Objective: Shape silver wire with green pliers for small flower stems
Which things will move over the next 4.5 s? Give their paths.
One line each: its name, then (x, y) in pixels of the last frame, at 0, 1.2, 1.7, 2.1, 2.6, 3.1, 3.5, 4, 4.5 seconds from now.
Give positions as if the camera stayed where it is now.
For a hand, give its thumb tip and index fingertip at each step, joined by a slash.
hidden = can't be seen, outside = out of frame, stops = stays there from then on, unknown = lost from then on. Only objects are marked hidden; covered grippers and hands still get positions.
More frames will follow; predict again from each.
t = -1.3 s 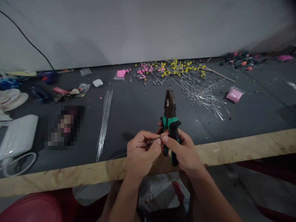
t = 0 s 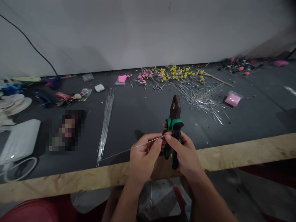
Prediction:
silver wire with twisted end: (136, 147) (135, 149) (136, 148) (138, 148) (139, 147) (136, 138) (135, 135) (131, 137) (127, 146)

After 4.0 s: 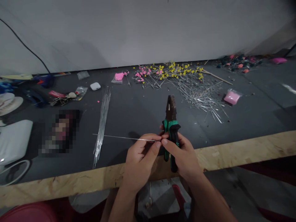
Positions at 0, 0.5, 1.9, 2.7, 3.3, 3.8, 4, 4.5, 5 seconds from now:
silver wire with twisted end: (128, 138) (124, 148) (127, 141) (128, 141) (130, 138) (127, 142) (130, 143) (126, 141) (126, 135)
left hand: (159, 143)/(162, 139) (158, 143)/(163, 141) (154, 141)/(160, 138) (157, 141)/(162, 140) (154, 138)/(157, 134) (157, 143)/(162, 141) (159, 144)/(160, 138) (154, 142)/(154, 139) (153, 141)/(156, 137)
right hand: (163, 140)/(162, 139) (162, 140)/(161, 139) (163, 141)/(163, 139) (165, 141)/(164, 142) (167, 138)/(165, 135) (166, 140)/(164, 138) (165, 141)/(165, 139) (165, 142)/(164, 142) (163, 143)/(162, 145)

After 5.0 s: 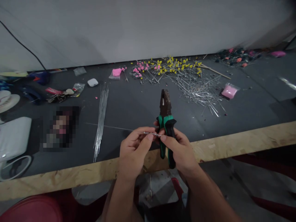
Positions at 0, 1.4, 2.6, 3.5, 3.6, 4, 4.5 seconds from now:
green and black pliers: (166, 123) (163, 136) (150, 139) (169, 120) (169, 119) (162, 117) (162, 117)
silver wire with twisted end: (123, 129) (117, 126) (106, 124) (111, 125) (113, 126) (125, 130) (125, 134)
left hand: (150, 134)/(153, 130) (135, 119)/(134, 118) (130, 117)/(128, 114) (134, 121)/(131, 120) (136, 123)/(133, 121) (149, 128)/(147, 125) (148, 129)/(146, 125)
right hand: (159, 136)/(159, 138) (161, 147)/(163, 149) (149, 155)/(154, 155) (166, 130)/(162, 125) (167, 130)/(165, 127) (161, 125)/(158, 116) (153, 128)/(153, 124)

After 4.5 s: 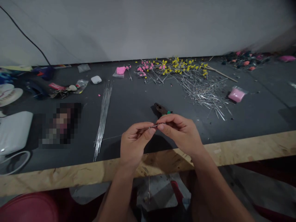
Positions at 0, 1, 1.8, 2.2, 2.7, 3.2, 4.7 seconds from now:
left hand: (153, 129)/(151, 125) (151, 129)/(151, 125) (152, 130)/(152, 125) (153, 130)/(155, 125) (153, 129)/(157, 125) (154, 130)/(158, 126) (157, 129)/(154, 124)
right hand: (159, 128)/(158, 124) (159, 127)/(158, 122) (157, 130)/(158, 127) (159, 129)/(161, 128) (158, 129)/(160, 129) (158, 128)/(162, 129) (160, 129)/(160, 128)

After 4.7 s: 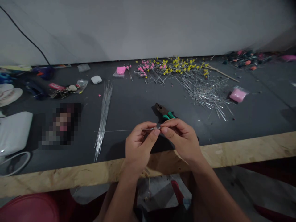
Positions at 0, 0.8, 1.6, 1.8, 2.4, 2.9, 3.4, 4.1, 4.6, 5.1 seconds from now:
green and black pliers: (171, 118) (171, 118) (171, 118) (171, 118) (171, 118) (171, 118) (172, 121) (179, 110) stops
silver wire with twisted end: (128, 130) (129, 128) (134, 126) (135, 124) (134, 124) (137, 125) (129, 124) (132, 124) (163, 117) (163, 119)
left hand: (158, 130)/(155, 125) (156, 129)/(152, 124) (152, 130)/(153, 130) (152, 130)/(153, 131) (151, 129)/(151, 131) (154, 132)/(154, 134) (145, 130)/(146, 132) (148, 134)/(149, 135) (135, 127)/(134, 126) (150, 130)/(149, 133)
right hand: (161, 130)/(161, 129) (160, 128)/(159, 126) (155, 133)/(152, 131) (153, 134)/(151, 133) (154, 135)/(153, 135) (155, 137)/(155, 139) (176, 134)/(178, 124) (178, 120)/(180, 112) (155, 122)/(149, 122) (157, 120)/(151, 119)

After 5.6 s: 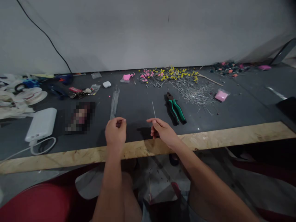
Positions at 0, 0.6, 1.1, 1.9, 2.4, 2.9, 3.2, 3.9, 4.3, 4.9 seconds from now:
silver wire with twisted end: (154, 117) (154, 117) (154, 117) (147, 120) (134, 117) (138, 120) stops
left hand: (124, 120)/(124, 120) (113, 125)/(112, 123) (112, 125)/(109, 121) (132, 117)/(131, 115) (133, 112)/(134, 115) (121, 114)/(119, 113) (115, 121)/(113, 119) (115, 122)/(113, 118) (113, 121)/(110, 117) (139, 118)/(140, 115)
right hand: (152, 120)/(147, 122) (151, 120)/(147, 124) (151, 120)/(148, 125) (148, 122)/(144, 126) (175, 110)/(174, 108) (175, 116)/(175, 109) (177, 115)/(177, 108) stops

